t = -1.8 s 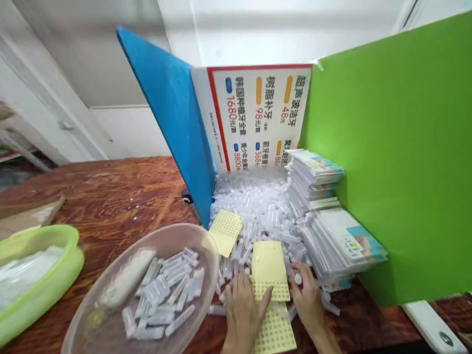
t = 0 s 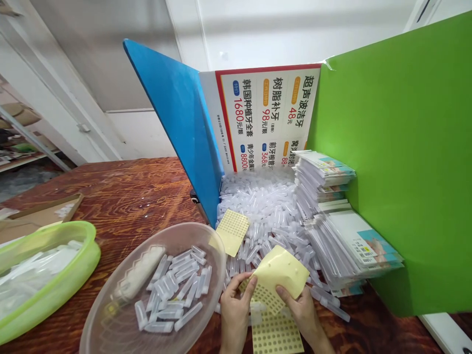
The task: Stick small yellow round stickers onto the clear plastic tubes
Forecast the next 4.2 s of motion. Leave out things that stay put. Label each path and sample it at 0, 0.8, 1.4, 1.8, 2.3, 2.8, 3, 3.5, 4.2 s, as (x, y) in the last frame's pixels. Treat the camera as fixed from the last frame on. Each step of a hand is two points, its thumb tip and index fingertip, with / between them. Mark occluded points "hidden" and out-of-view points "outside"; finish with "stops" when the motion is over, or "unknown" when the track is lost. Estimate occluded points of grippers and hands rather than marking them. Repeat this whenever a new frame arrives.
partly used yellow sticker sheet: (277, 278) (280, 285) (301, 264) (293, 272) (290, 266) (297, 279) (299, 276) stops
clear plastic tube: hidden hidden hidden hidden hidden (327, 275) (281, 290) (268, 294) (269, 293)
left hand: (256, 278)/(254, 279) (252, 286)/(257, 283) (250, 285)/(254, 284) (258, 289)/(262, 288) (258, 288)/(263, 288) (258, 286)/(262, 286) (260, 290)/(264, 289) (261, 296)/(265, 296) (263, 296)/(268, 297)
right hand: (278, 286)/(274, 281) (279, 293)/(276, 280) (307, 265)/(309, 270) (299, 270)/(306, 277) (296, 272)/(304, 278) (314, 275)/(318, 270) (287, 293)/(282, 290) (273, 298)/(268, 294) (274, 295)/(268, 292)

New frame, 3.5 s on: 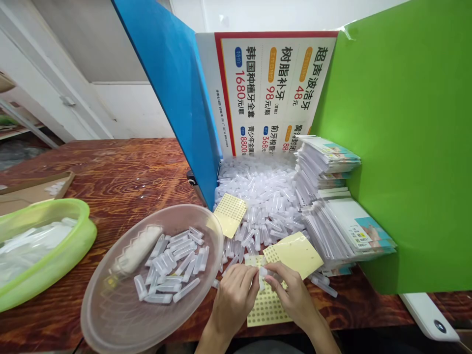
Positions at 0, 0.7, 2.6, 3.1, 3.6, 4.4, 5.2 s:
partly used yellow sticker sheet: (294, 257) (294, 257) (294, 257) (294, 257) (294, 257) (273, 237) (265, 263)
clear plastic tube: (263, 272) (264, 272) (179, 233) hidden hidden hidden hidden
clear plastic tube: hidden hidden hidden hidden (252, 282) (300, 292) (295, 287)
right hand: (268, 276)/(263, 272) (269, 274)/(263, 271) (203, 260)/(205, 224) (274, 289)/(268, 288) (257, 282)/(251, 281) (296, 291)/(289, 291) (282, 282)/(271, 286)

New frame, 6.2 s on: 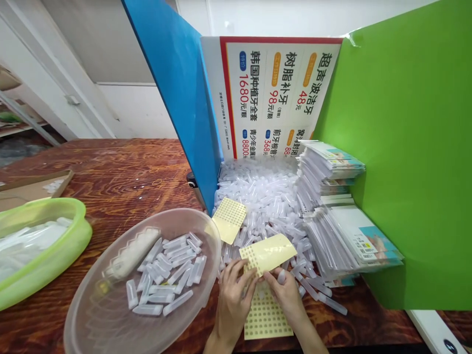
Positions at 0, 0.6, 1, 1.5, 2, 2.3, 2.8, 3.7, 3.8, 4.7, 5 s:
clear plastic tube: (282, 278) (281, 282) (279, 286) (280, 288) (279, 285) (279, 282) (277, 282) (281, 276) (283, 271) (276, 283) (276, 284)
left hand: (252, 277)/(256, 270) (257, 277)/(259, 275) (256, 280)/(259, 281) (257, 280)/(259, 284) (257, 280)/(259, 283) (256, 281)/(257, 273) (254, 280)/(257, 279) (258, 280)/(259, 284) (258, 279)/(258, 284) (276, 290)/(274, 294) (276, 289)/(274, 294)
right hand: (263, 271)/(260, 279) (261, 275)/(256, 274) (261, 277)/(255, 279) (265, 275)/(255, 279) (261, 275)/(257, 283) (262, 273)/(257, 283) (260, 272)/(254, 282) (267, 266)/(265, 282) (269, 264)/(272, 276) (280, 267)/(277, 263) (280, 268)/(277, 265)

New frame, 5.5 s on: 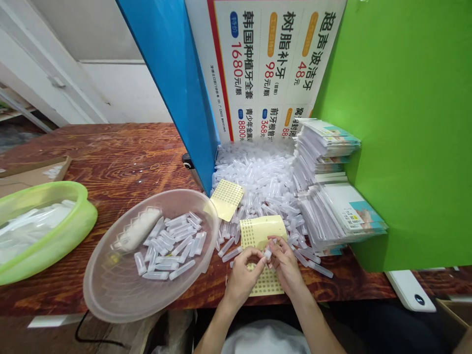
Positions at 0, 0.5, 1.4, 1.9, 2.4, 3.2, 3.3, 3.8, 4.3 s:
partly used yellow sticker sheet: (263, 231) (263, 231) (263, 231) (257, 227) (271, 236) (278, 242) (277, 242) (272, 246) (272, 245)
clear plastic tube: hidden hidden (260, 258) (268, 252) (278, 253) (279, 257) (279, 258) hidden hidden
left hand: (267, 257)/(266, 262) (267, 257)/(267, 257) (249, 254)/(248, 255) (244, 237)/(243, 237) (253, 251)/(248, 247) (255, 253)/(257, 253) (253, 254)/(257, 255) (253, 254)/(255, 255) (249, 254)/(253, 255)
right hand: (271, 240)/(270, 239) (269, 242)/(269, 241) (266, 261)/(262, 260) (268, 256)/(268, 255) (268, 257)/(274, 256) (264, 253)/(262, 251) (263, 252)/(261, 252) (262, 256)/(259, 255) (258, 264)/(254, 255)

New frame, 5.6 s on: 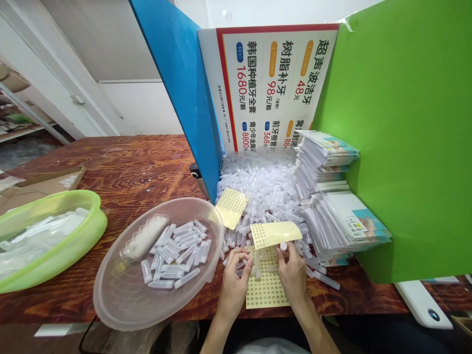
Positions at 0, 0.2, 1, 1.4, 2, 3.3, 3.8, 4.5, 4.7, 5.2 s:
clear plastic tube: (283, 248) (273, 256) (266, 267) (266, 267) (265, 268) hidden hidden hidden hidden hidden
clear plastic tube: hidden hidden hidden hidden hidden (264, 256) (255, 281) (274, 280) (280, 266) (278, 264)
clear plastic tube: hidden hidden hidden hidden hidden (244, 296) (248, 312) (253, 332) (258, 293) hidden
left hand: (250, 258)/(252, 263) (257, 259)/(256, 265) (263, 265)/(262, 271) (264, 265)/(262, 271) (264, 265)/(262, 269) (256, 234)/(251, 223) (240, 331)/(250, 307) (246, 338)/(252, 339) (256, 291)/(260, 296) (253, 243)/(247, 232)
right hand: (276, 246)/(277, 247) (273, 260)/(273, 267) (268, 267)/(261, 265) (268, 269)/(260, 269) (268, 269)/(263, 271) (266, 261)/(260, 252) (255, 284)/(253, 288) (274, 283)/(274, 286) (277, 270)/(276, 270) (279, 263)/(276, 262)

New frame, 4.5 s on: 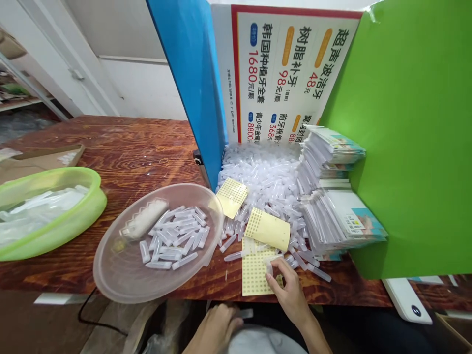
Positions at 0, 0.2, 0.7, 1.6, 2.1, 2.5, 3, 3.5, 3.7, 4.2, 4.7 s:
partly used yellow sticker sheet: (268, 229) (268, 229) (268, 228) (273, 236) (274, 238) (273, 240) (273, 239) (274, 241) (273, 239) (283, 264) (280, 269)
clear plastic tube: (269, 268) (275, 256) (274, 254) (275, 255) (276, 259) (276, 260) (275, 259) (275, 260) (274, 259) (272, 253) (268, 252)
clear plastic tube: (244, 314) (253, 278) hidden hidden hidden hidden hidden hidden hidden hidden hidden
left hand: (237, 319)/(242, 320) (251, 277)/(255, 282) (251, 232)/(245, 222) (252, 248)/(254, 240) (254, 249)/(257, 249) (253, 250)/(255, 249) (252, 250)/(255, 250) (252, 248)/(255, 253) (251, 249)/(253, 254) (252, 249)/(252, 255) (259, 254)/(259, 260)
right hand: (269, 271)/(268, 273) (272, 259)/(271, 259) (275, 253)/(272, 251) (259, 247)/(255, 245) (259, 251)/(256, 244) (258, 252)/(255, 245) (259, 252)/(256, 245) (262, 262)/(262, 250) (261, 261)/(260, 250) (269, 256)/(269, 260) (274, 246)/(270, 247)

